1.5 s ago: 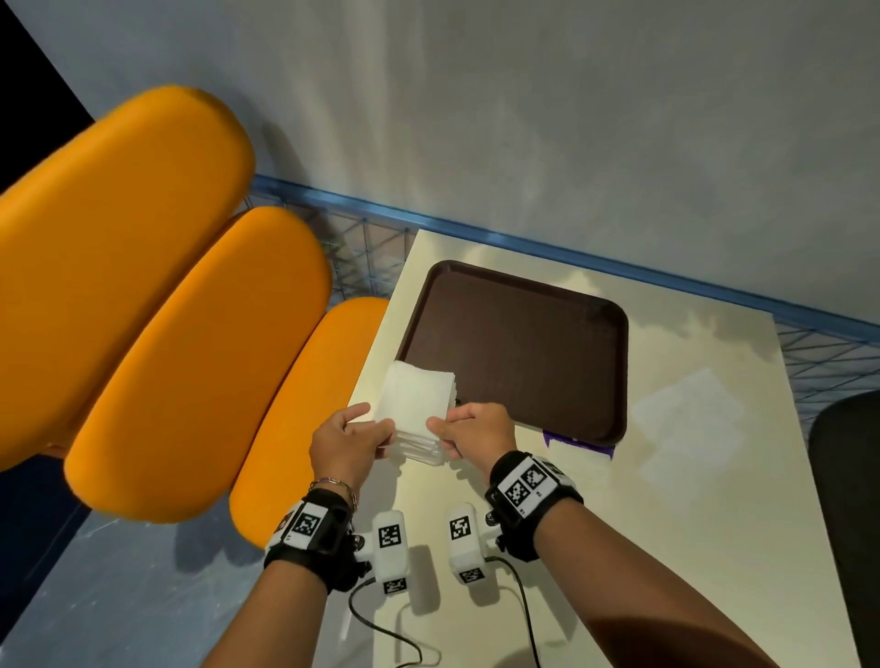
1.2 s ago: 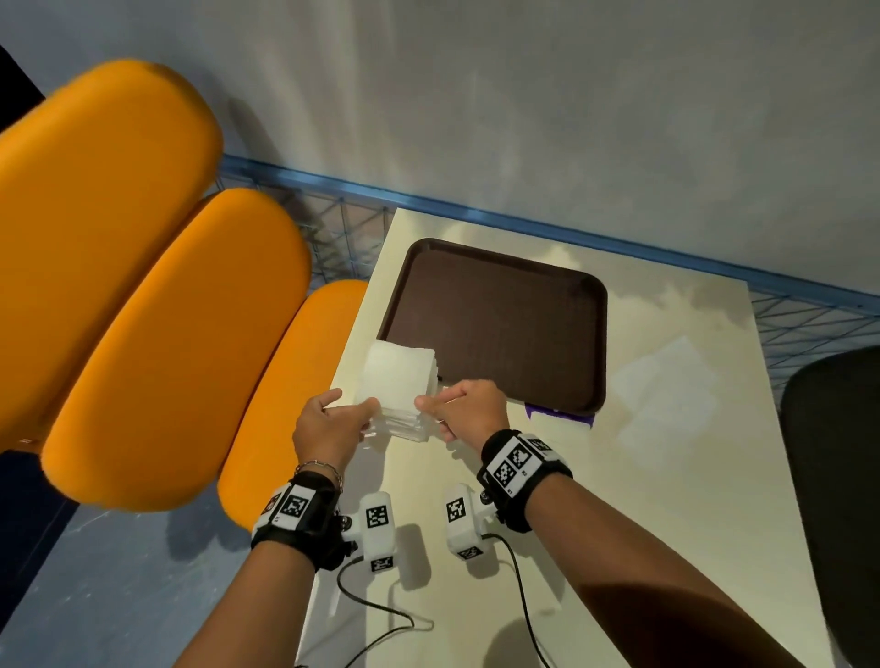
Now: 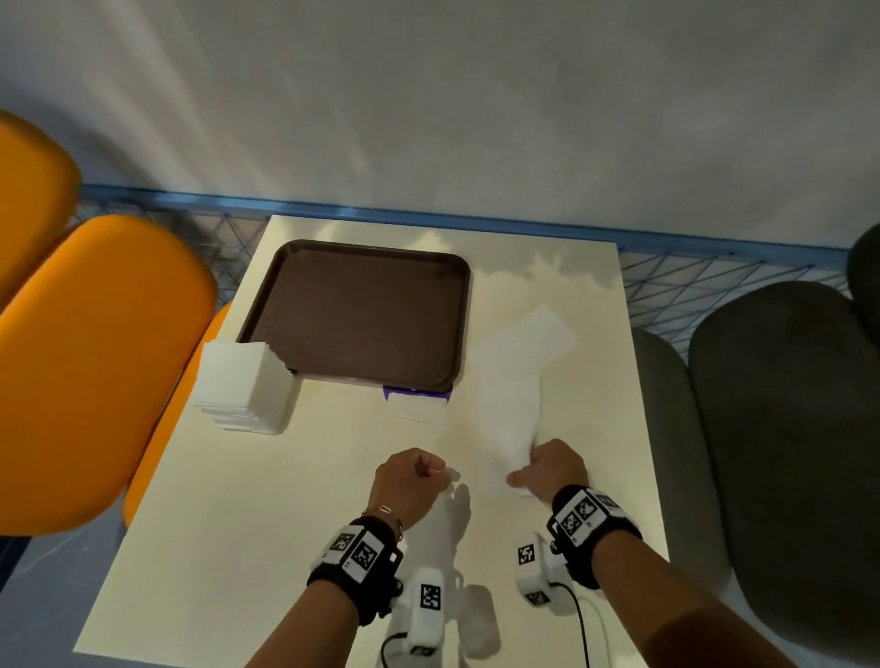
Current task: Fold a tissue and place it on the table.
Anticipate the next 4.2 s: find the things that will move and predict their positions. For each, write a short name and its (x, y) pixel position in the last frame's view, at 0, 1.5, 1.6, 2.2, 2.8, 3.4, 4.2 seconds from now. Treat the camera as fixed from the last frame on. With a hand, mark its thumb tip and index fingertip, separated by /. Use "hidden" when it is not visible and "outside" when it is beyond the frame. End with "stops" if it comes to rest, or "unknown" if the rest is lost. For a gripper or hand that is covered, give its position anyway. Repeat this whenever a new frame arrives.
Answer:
white paper tissue: (512, 420) (468, 431) (478, 455) (450, 499) (267, 579) (20, 559) (10, 513)
left hand: (446, 474)/(444, 471) (470, 457)/(439, 448) (458, 448)/(428, 424) (439, 488)/(423, 441) (322, 457)/(350, 444) (220, 471)/(226, 452) (181, 422)/(207, 421)
right hand: (508, 483)/(535, 468) (485, 455)/(506, 456) (484, 454)/(512, 457) (478, 466)/(460, 418) (401, 484)/(366, 500) (242, 503)/(251, 414) (222, 439)/(218, 421)

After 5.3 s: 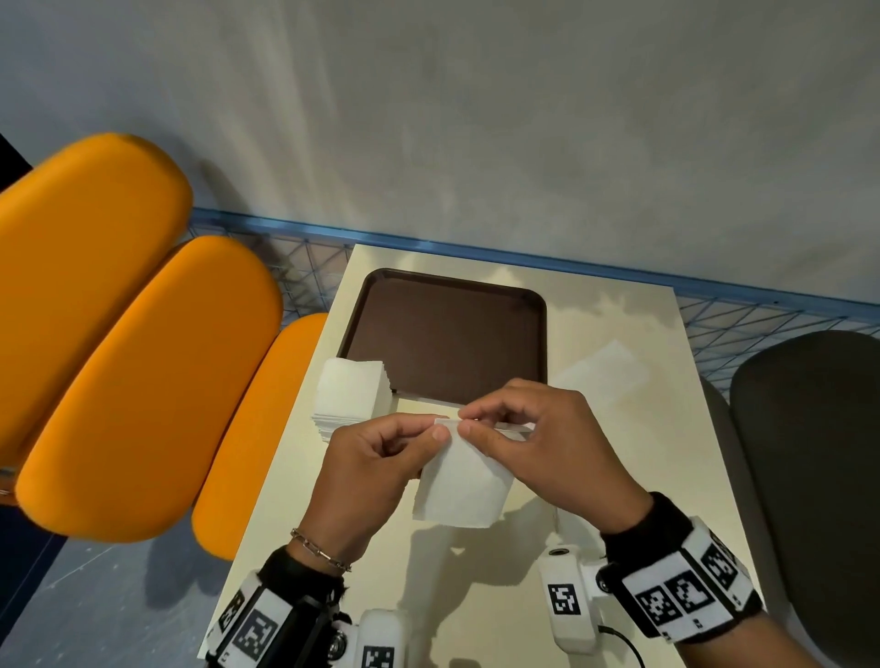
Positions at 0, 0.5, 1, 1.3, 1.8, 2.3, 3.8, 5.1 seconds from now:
white paper tissue: (463, 475) (437, 457) (405, 455) (377, 448) (347, 430) (343, 447) (351, 387) (351, 387)
white paper tissue: (559, 437) (559, 437) (559, 437) (559, 437) (559, 437) hidden (554, 440) (669, 480)
left hand: (433, 431)/(441, 420) (406, 418)/(415, 420) (361, 420)/(370, 425) (336, 418)/(344, 422) (313, 398)/(315, 397) (345, 401)/(345, 388) (360, 377)/(347, 380) (583, 458)/(586, 468)
right hand: (464, 429)/(464, 415) (451, 436)/(465, 372) (434, 396)/(439, 367) (398, 421)/(406, 391) (370, 460)/(368, 432) (348, 419)/(354, 412) (540, 454)/(584, 439) (649, 483)/(643, 447)

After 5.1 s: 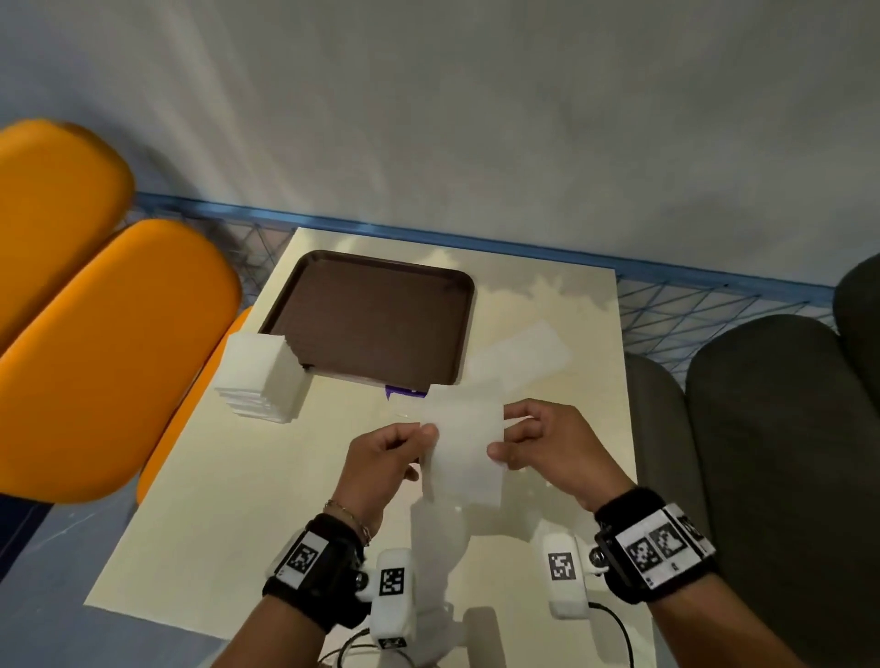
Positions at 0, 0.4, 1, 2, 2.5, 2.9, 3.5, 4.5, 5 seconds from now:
white paper tissue: (463, 443) (463, 439) (450, 441) (442, 421) (452, 468) (440, 439) (433, 430) stops
left hand: (430, 428)/(435, 438) (422, 425)/(424, 415) (416, 440)/(425, 434) (441, 446)/(434, 430) (431, 437)/(431, 423) (402, 404)/(397, 383) (389, 392)/(380, 360) (390, 395)/(381, 362) (386, 386)/(363, 345)
right hand: (488, 453)/(495, 419) (490, 447)/(489, 399) (501, 434)/(494, 405) (486, 393)/(472, 388) (474, 429)/(471, 409) (475, 400)/(480, 393) (463, 379)/(463, 378) (458, 387)/(457, 377) (472, 381)/(478, 366)

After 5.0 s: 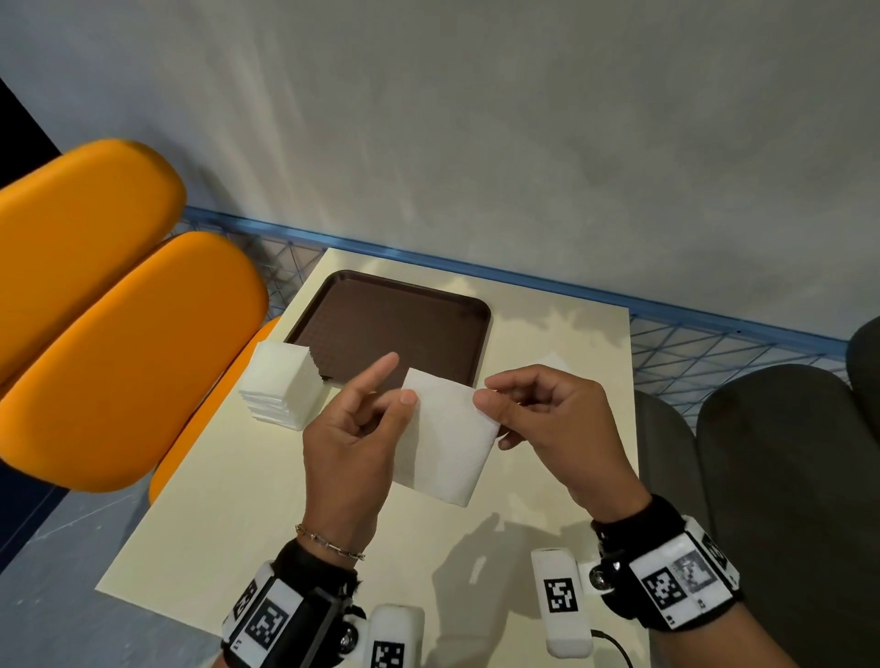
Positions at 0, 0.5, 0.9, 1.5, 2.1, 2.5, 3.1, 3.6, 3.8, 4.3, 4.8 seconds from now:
white paper tissue: (445, 437) (418, 441) (343, 437) (249, 402) (261, 370) (277, 369) stops
white paper tissue: (550, 361) (550, 361) (550, 361) (550, 361) (550, 361) (550, 361) (533, 389) (479, 463) (474, 480) (453, 504) (448, 503)
left hand: (406, 396)/(388, 358) (379, 397)/(360, 365) (302, 400)/(290, 374) (220, 369)/(212, 348) (245, 382)/(247, 384) (258, 373)/(248, 372) (301, 376)/(285, 369) (462, 484)/(445, 460) (457, 499)/(440, 478) (433, 522)/(424, 486) (426, 502)/(420, 489)
right hand: (486, 399)/(492, 385) (450, 411)/(450, 388) (368, 420)/(364, 444) (228, 447)/(239, 437) (272, 374)/(276, 378) (297, 373)/(309, 375) (492, 433)/(511, 412) (477, 537)/(476, 507) (479, 552)/(469, 522) (484, 513)/(485, 488) (474, 500)/(479, 476)

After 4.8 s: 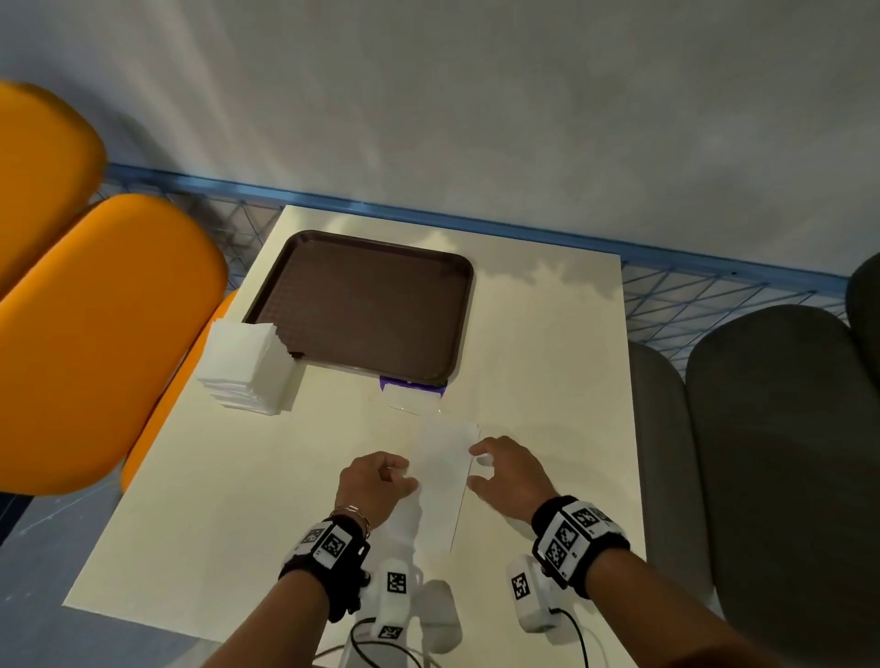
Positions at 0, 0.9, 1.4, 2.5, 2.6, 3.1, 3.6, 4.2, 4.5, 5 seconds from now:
white paper tissue: (440, 479) (420, 470) (427, 477) (398, 430) (392, 425) (333, 432) (281, 401) (208, 459) (198, 477) (193, 454)
left hand: (416, 481)/(409, 468) (385, 469)/(392, 465) (369, 490)/(370, 477) (387, 405)/(389, 412) (380, 409)/(379, 403) (298, 420)/(290, 388) (257, 433)/(244, 407) (203, 392)/(234, 397) (212, 405)/(220, 419) (183, 395)/(195, 395)
right hand: (467, 475)/(471, 449) (451, 437)/(445, 437) (455, 426)/(455, 421) (417, 425)/(418, 417) (412, 420)/(413, 417) (342, 429)/(350, 368) (299, 409)/(296, 396) (256, 434)/(229, 450) (239, 459)/(222, 459) (223, 431)/(231, 410)

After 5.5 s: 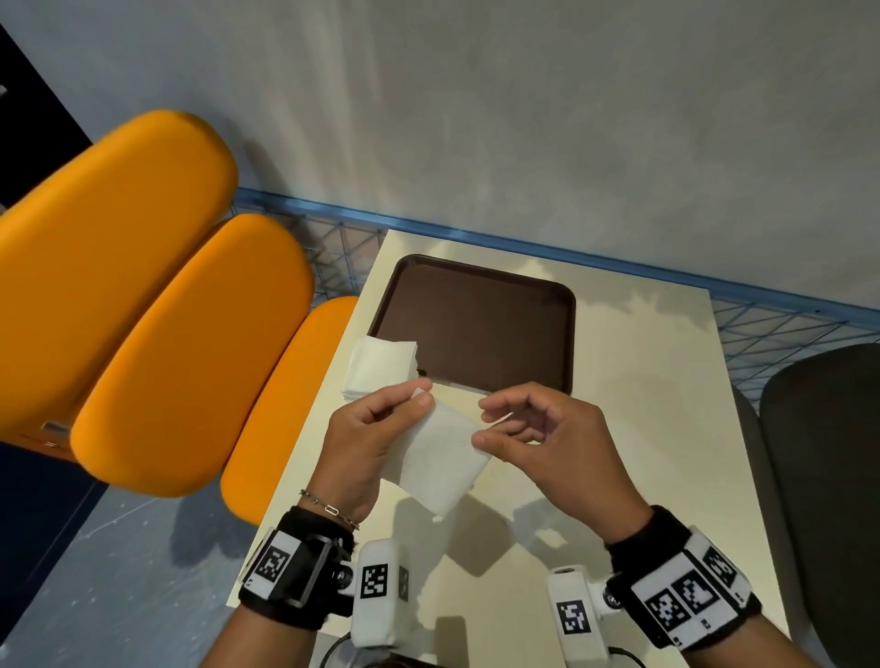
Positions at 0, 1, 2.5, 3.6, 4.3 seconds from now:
white paper tissue: (439, 455) (380, 423) (381, 360) (395, 365) (395, 365)
white paper tissue: (540, 521) (540, 521) hidden (551, 490) (606, 454)
left hand: (422, 398)/(422, 385) (366, 405)/(358, 395) (359, 360)/(352, 366) (548, 490)/(528, 456) (586, 441)/(588, 445)
right hand: (478, 441)/(486, 412) (398, 419)/(405, 404) (398, 374)/(407, 376) (575, 486)/(581, 477) (641, 445)/(635, 436)

